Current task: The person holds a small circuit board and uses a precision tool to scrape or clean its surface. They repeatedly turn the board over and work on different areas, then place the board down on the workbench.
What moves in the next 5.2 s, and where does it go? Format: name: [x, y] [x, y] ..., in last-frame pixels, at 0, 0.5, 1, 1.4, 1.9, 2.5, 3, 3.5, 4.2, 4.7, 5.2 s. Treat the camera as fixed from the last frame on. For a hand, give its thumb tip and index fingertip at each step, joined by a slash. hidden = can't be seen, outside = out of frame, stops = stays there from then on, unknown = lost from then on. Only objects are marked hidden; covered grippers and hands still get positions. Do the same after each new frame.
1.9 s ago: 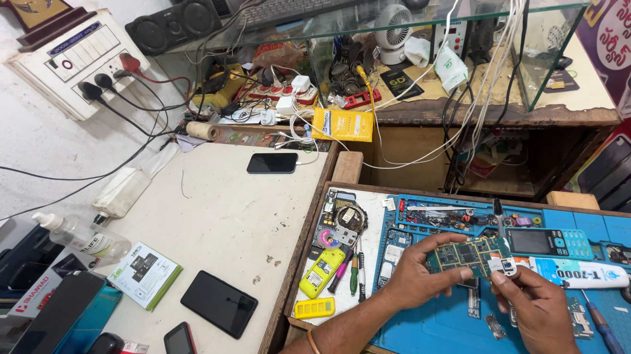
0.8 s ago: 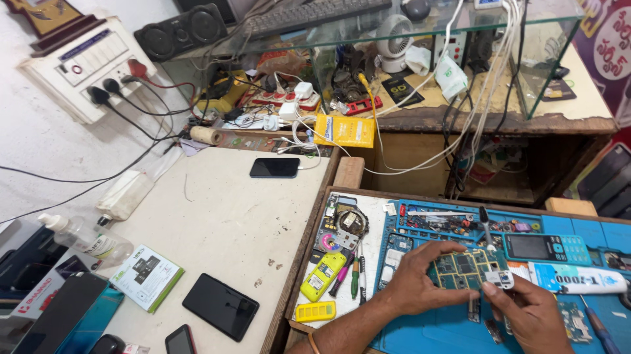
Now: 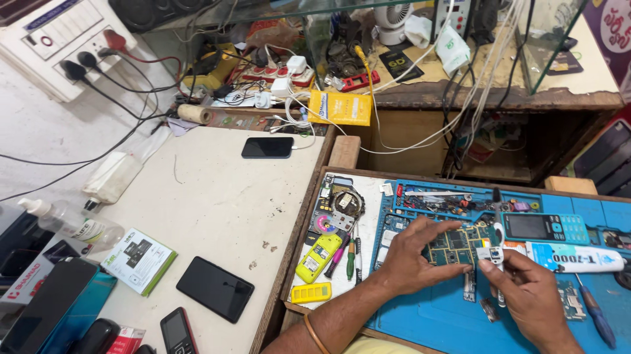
green phone circuit board: [462, 246] [463, 248] [458, 252] [458, 254] [459, 252] [460, 253] [458, 254] [461, 256] [464, 260] [454, 244] [450, 241]
black and white toothbrush: [500, 245] [496, 245] [492, 245] [492, 244] [493, 243] [494, 243] [495, 245] [490, 245] [484, 246] [495, 245] [502, 245]
left hand: [466, 273]/[457, 225] [464, 279]/[457, 230] [462, 279]/[459, 233] [463, 283]/[459, 235] [465, 279]/[450, 234] [465, 281]/[453, 236] [464, 278]/[457, 236] [465, 279]/[460, 239] [465, 285]/[465, 245] [462, 271]/[448, 221] [457, 264]/[443, 215]
right hand: [485, 265]/[481, 262] [488, 263]/[480, 267] [483, 266]/[478, 268] [484, 266]/[482, 268] [486, 263]/[479, 266] [485, 265]/[480, 268] [479, 267]/[480, 269] [475, 270]/[485, 275] [471, 271]/[470, 269] [482, 266]/[481, 264] [488, 265]/[484, 252]

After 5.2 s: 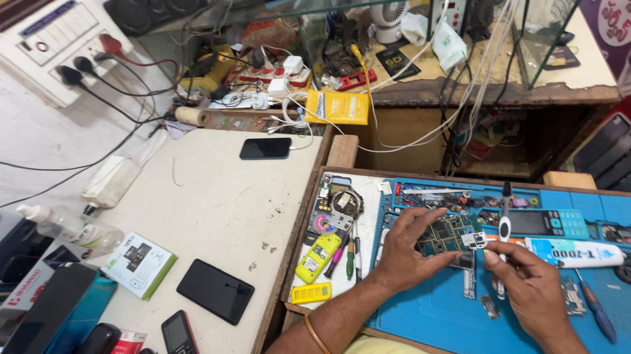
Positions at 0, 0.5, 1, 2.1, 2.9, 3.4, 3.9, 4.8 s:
left hand: [458, 258]/[444, 210] [459, 262]/[450, 215] [461, 261]/[446, 220] [458, 263]/[455, 222] [433, 220]/[434, 199] [443, 229]/[439, 204] [468, 272]/[454, 220] [462, 263]/[451, 220]
right hand: [490, 260]/[485, 246] [491, 257]/[486, 250] [492, 258]/[486, 251] [488, 255]/[485, 251] [500, 251]/[494, 247] [505, 249]/[497, 245] [500, 252]/[493, 247] [497, 254]/[489, 247]

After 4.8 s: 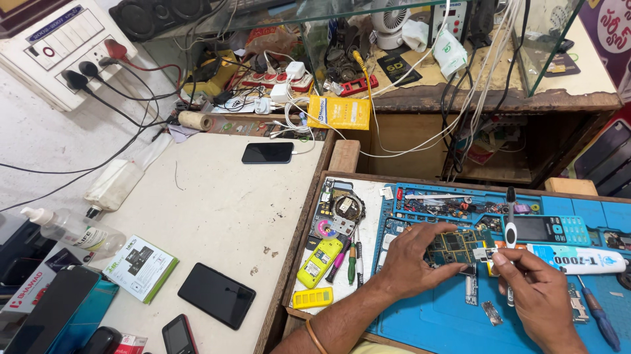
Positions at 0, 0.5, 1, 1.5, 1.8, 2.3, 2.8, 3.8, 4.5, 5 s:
black and white toothbrush: [511, 245] [510, 244] [508, 245] [507, 244] [509, 244] [507, 245] [507, 246] [507, 246] [506, 246] [492, 248]
right hand: [499, 261]/[491, 255] [499, 262]/[491, 257] [496, 262]/[490, 256] [495, 262]/[488, 257] [496, 262]/[489, 257] [494, 262]/[488, 256] [494, 262]/[488, 258] [496, 262]/[489, 260] [496, 262]/[490, 258] [479, 271]/[488, 279]

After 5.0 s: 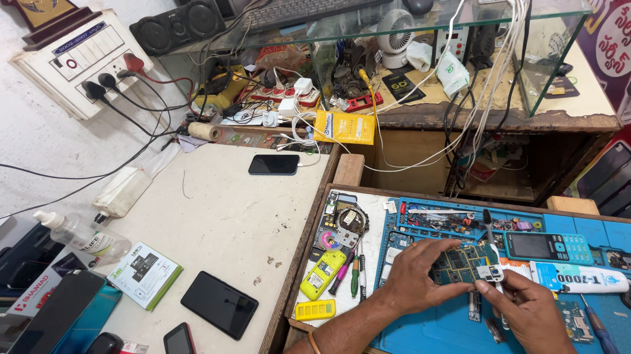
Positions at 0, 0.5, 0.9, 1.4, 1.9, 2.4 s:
right hand: [483, 287]/[491, 295] [482, 287]/[490, 295] [480, 286]/[483, 286] [486, 288]/[483, 288] [483, 288]/[487, 293] [479, 289]/[479, 280]

